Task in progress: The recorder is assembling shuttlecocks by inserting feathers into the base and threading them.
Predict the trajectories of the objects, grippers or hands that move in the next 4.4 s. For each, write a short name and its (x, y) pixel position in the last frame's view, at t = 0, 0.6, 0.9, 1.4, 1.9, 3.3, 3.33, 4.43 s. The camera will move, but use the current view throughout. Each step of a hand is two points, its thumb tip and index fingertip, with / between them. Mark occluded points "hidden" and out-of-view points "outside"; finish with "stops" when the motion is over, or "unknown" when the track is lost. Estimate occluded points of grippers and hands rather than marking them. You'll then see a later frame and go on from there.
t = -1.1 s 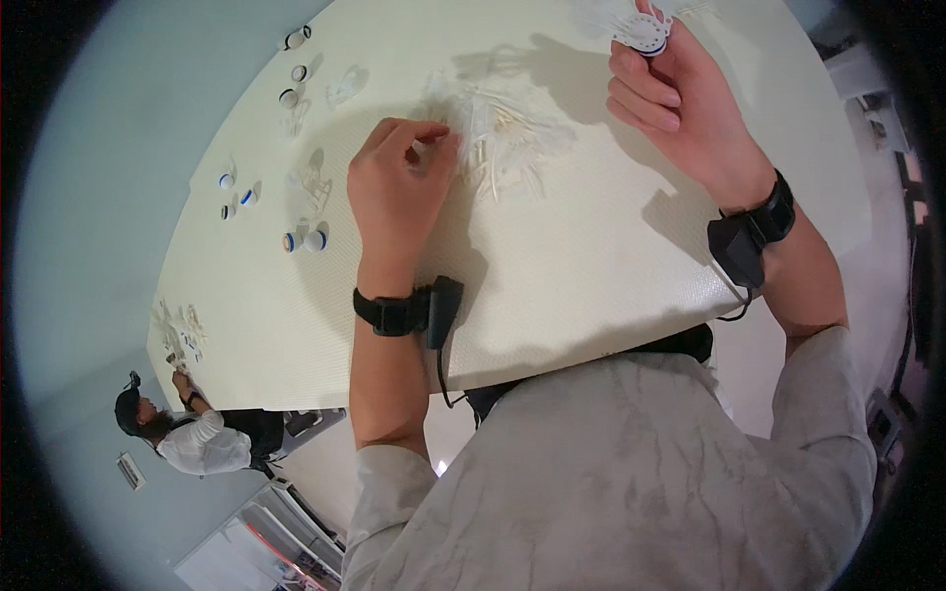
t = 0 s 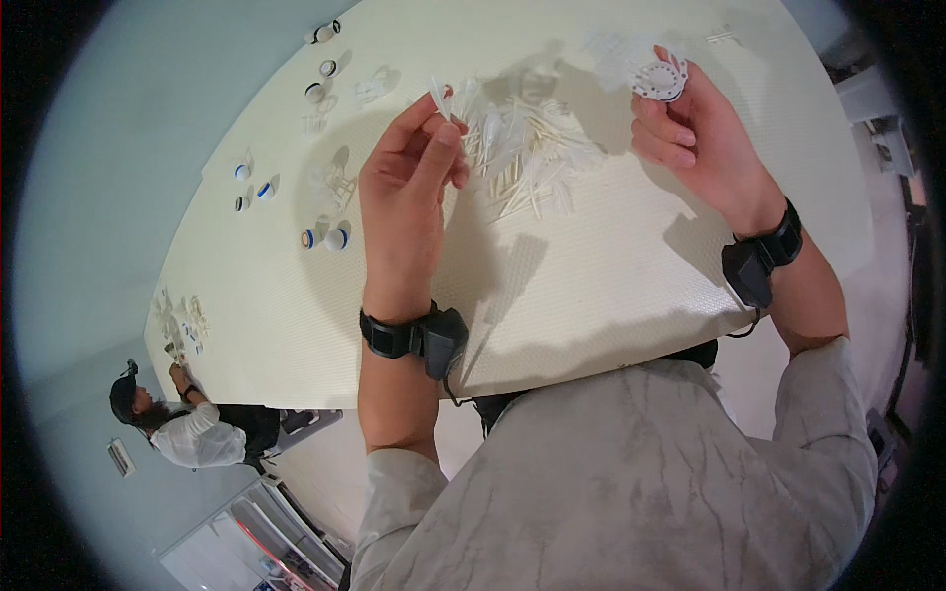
partly feathered shuttlecock with blue band: (646, 71) (618, 124) (610, 192) (616, 230) (611, 239) (607, 228) stops
white feather: (442, 103) (465, 132) (441, 180) (530, 262) (526, 266) (548, 250) (550, 249) (566, 240)
left hand: (442, 122)/(449, 101) (473, 144)/(479, 136) (488, 188)/(476, 168) (549, 243)/(561, 227) (516, 256)/(554, 239) (542, 263)/(502, 268) (542, 261)/(504, 266) (563, 256)/(531, 270)
right hand: (666, 52)/(656, 112) (633, 84)/(641, 151) (603, 134)/(627, 192) (596, 160)/(642, 220) (592, 161)/(649, 221) (594, 151)/(634, 220) (594, 150)/(634, 218) (598, 145)/(627, 213)

